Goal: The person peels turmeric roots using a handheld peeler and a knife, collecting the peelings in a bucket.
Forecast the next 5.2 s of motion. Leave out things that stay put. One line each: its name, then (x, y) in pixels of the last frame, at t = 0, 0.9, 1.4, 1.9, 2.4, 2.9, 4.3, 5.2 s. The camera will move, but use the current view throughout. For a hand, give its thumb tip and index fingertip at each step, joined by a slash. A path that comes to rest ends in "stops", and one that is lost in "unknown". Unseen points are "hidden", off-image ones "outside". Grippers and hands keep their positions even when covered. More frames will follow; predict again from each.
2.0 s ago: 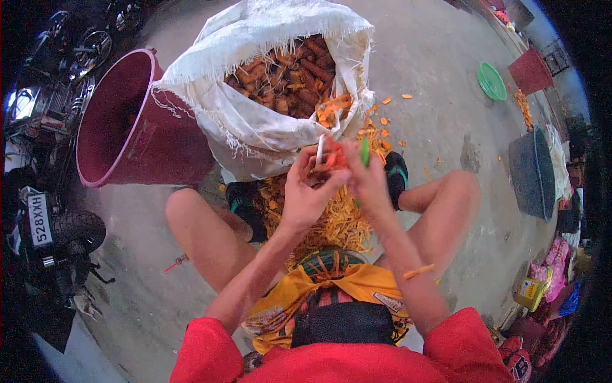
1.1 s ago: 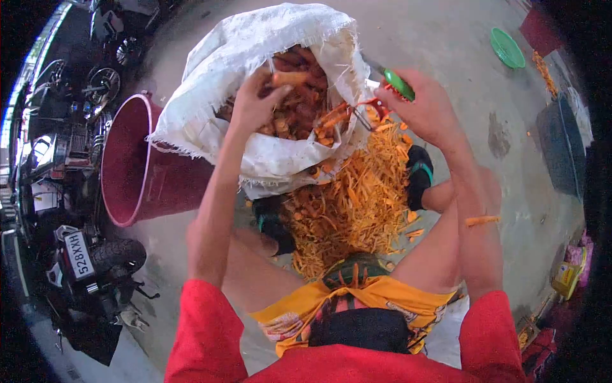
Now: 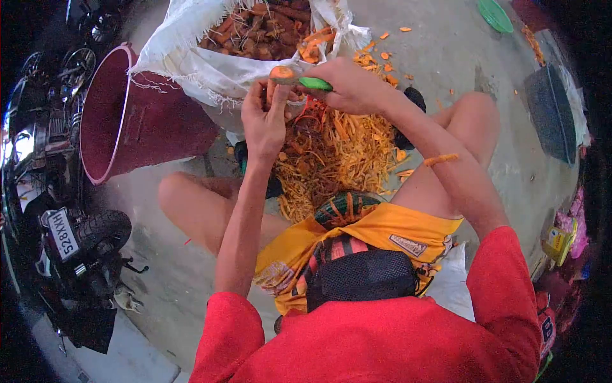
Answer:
red handheld peeler: (313, 112) (337, 43) (358, 52) (298, 79) (328, 26) (295, 79) (315, 28) (306, 76)
green-handled knife: (305, 82) (368, 13) (343, 17) (338, 30) (366, 7) (344, 39) outside (359, 29)
tapered orange root: (280, 82) (286, 91) (265, 94) (283, 103) (278, 104) (272, 93) (280, 117) (277, 94)
left hand: (282, 82)/(285, 85) (297, 119)/(280, 64) (247, 107)/(274, 71) (269, 109)/(286, 72) (297, 111)/(274, 67) (287, 131)/(259, 67) (292, 171)/(264, 70) (296, 137)/(260, 56)
right hand: (319, 92)/(310, 85) (326, 23)/(336, 19) (346, 35)/(360, 27) (286, 73)/(292, 57) (308, 26)/(317, 17) (283, 56)/(286, 43) (301, 18)/(306, 11) (289, 43)/(290, 24)

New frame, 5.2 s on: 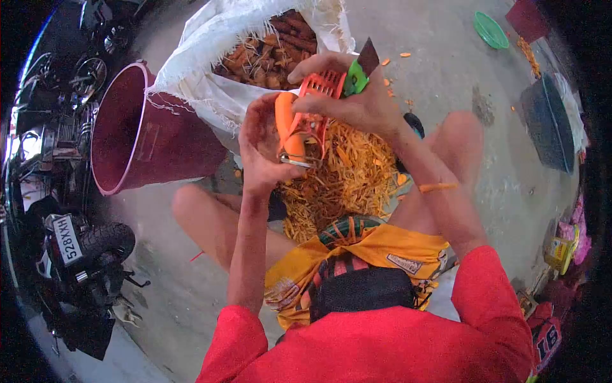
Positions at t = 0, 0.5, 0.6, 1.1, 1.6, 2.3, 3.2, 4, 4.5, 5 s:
red handheld peeler: (314, 113) (331, 52) (321, 87) (315, 77) (324, 55) (330, 58) (325, 61) (324, 75) (332, 133) (362, 132)
green-handled knife: (360, 71) (375, 30) (372, 53) (352, 52) (364, 34) (366, 24) (362, 39) (356, 52) (315, 107) (334, 105)
tapered orange root: (289, 127) (293, 134) (289, 123) (283, 128) (286, 127) (295, 138) (289, 140) (263, 115) (287, 121) (164, 138)
left hand: (305, 167)/(273, 91) (305, 182)/(282, 99) (307, 165)/(273, 93) (297, 167)/(268, 93) (295, 165)/(275, 93) (317, 183)/(271, 91) (299, 183)/(278, 100) (233, 115)/(276, 101) (298, 127)/(294, 130) (160, 145)/(176, 136)
right hand: (300, 83)/(301, 65) (318, 50)/(324, 39) (306, 82)/(308, 62) (299, 75)/(304, 63) (311, 53)/(319, 43) (325, 44)/(333, 39) (312, 54)/(318, 44) (321, 61)/(327, 50) (318, 125)/(318, 114) (347, 124)/(350, 110)

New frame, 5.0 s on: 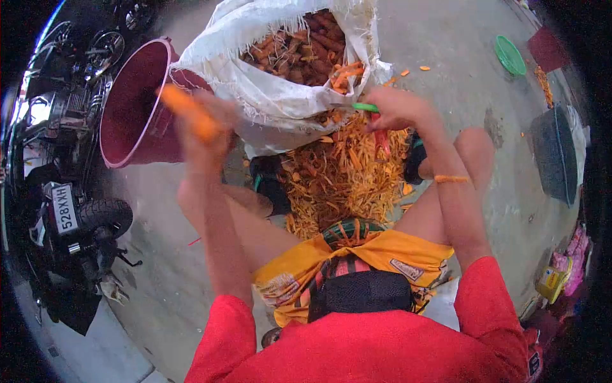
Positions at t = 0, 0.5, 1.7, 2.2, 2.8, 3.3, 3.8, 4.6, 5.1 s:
red handheld peeler: (381, 136) (393, 129) (402, 116) (367, 117) (363, 115) (353, 125) (351, 127) (390, 76) (354, 131)
green-handled knife: (358, 106) (374, 96) (384, 85) (362, 81) (360, 76) (347, 89) (341, 97) (403, 49) (341, 99)
long orange root: hidden hidden (296, 31) (324, 84) (307, 90) (314, 83) (319, 92) stops
left hand: (184, 118)/(202, 112) (286, 44)/(291, 41) (278, 21)/(287, 22) (327, 79)/(330, 81) (306, 85)/(302, 83) (319, 88)/(314, 81) (322, 95)/(312, 90) (324, 100)/(313, 71) (321, 104)/(312, 87)
right hand: (368, 127)/(372, 114) (386, 117)/(382, 101) (394, 107)/(397, 93) (358, 102)/(363, 91) (353, 98)/(356, 87) (343, 109)/(352, 99) (342, 111)/(337, 97) (389, 64)/(396, 60) (345, 109)/(341, 97)

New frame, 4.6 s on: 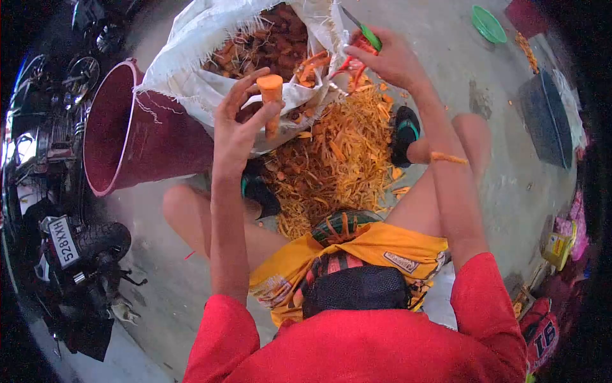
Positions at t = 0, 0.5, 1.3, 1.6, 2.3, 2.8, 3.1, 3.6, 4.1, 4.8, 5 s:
red handheld peeler: (354, 62) (320, 127) (318, 128) (332, 91) (308, 69) (304, 95) (322, 39) (298, 93) (320, 43) (321, 38) (318, 42)
green-handled knife: (364, 31) (302, 95) (296, 96) (328, 52) (348, 32) (352, 44) (368, 18) (346, 50) (373, 17) (377, 14) (369, 18)
long orange root: (271, 101) (275, 95) (270, 96) (268, 104) (287, 109) (286, 106) (288, 118) (278, 109) (276, 117) (276, 112) (282, 117)
left hand: (279, 101)/(266, 72) (281, 105)/(269, 88) (275, 105)/(263, 92) (275, 114)/(261, 92) (297, 149)/(284, 79) (304, 140)/(276, 74) (296, 157)/(286, 78) (301, 151)/(259, 76) (285, 155)/(268, 76) (290, 163)/(264, 69) (290, 147)/(265, 71)
right hand: (350, 49)/(359, 44) (307, 106)/(302, 93) (303, 104)/(296, 93) (322, 71)/(335, 66) (303, 55)/(311, 45) (289, 82)/(295, 62) (312, 25)/(323, 17) (288, 65)/(292, 52) (309, 33)/(321, 26) (305, 35)/(315, 25) (305, 29)/(313, 19)

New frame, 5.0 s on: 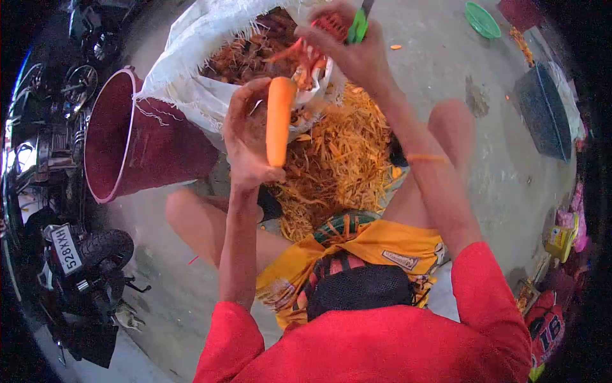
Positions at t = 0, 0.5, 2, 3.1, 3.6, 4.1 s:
red handheld peeler: (312, 46) (296, 94) (298, 66) (311, 45) (300, 89) (309, 50)
green-handled knife: (361, 20) (357, 47) (341, 42) (350, 26) (349, 42) (350, 23)
long orange root: (279, 121) (273, 108) (274, 120) (274, 122) (271, 112) (283, 122)
left hand: (289, 150)/(261, 76) (294, 150)/(264, 75) (288, 158)/(263, 82) (288, 161)/(266, 82) (289, 153)/(261, 81) (280, 172)/(270, 82)
right hand: (299, 34)/(307, 24) (287, 66)/(294, 42) (285, 56)/(295, 45) (304, 26)/(309, 27) (284, 73)/(289, 55) (299, 45)/(303, 33)

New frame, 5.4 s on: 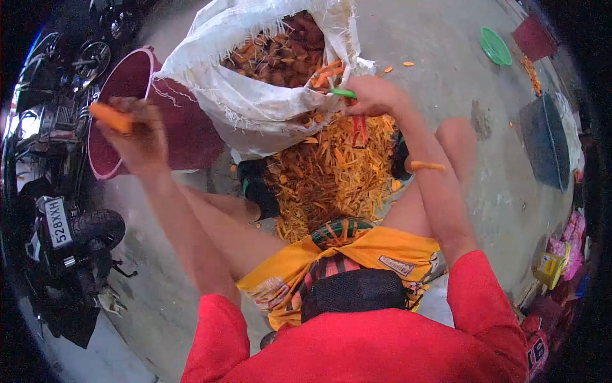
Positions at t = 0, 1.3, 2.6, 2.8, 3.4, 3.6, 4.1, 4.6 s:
red handheld peeler: (358, 124) (352, 116) (316, 104) (304, 118) (324, 67) (300, 119) (326, 64) (305, 106)
green-handled knife: (338, 92) (337, 81) (354, 83) (338, 97) (357, 53) (335, 97) (357, 46) (340, 78)
slender orange root: hidden (282, 85) (294, 119) (295, 136) (290, 124) (288, 131) (290, 124) (285, 121)
left hand: (104, 122)/(115, 105) (278, 80)/(287, 78) (285, 93)/(304, 89) (289, 98)/(310, 93) (283, 97)/(302, 97) (283, 92)/(302, 93) (284, 98)/(300, 96) (275, 96)/(289, 91)
right hand: (345, 116)/(353, 103) (340, 104)/(346, 90) (306, 105)/(312, 80) (299, 119)/(301, 91) (318, 59)/(326, 50) (298, 95)/(304, 79) (311, 63)/(319, 51) (289, 100)/(297, 80)

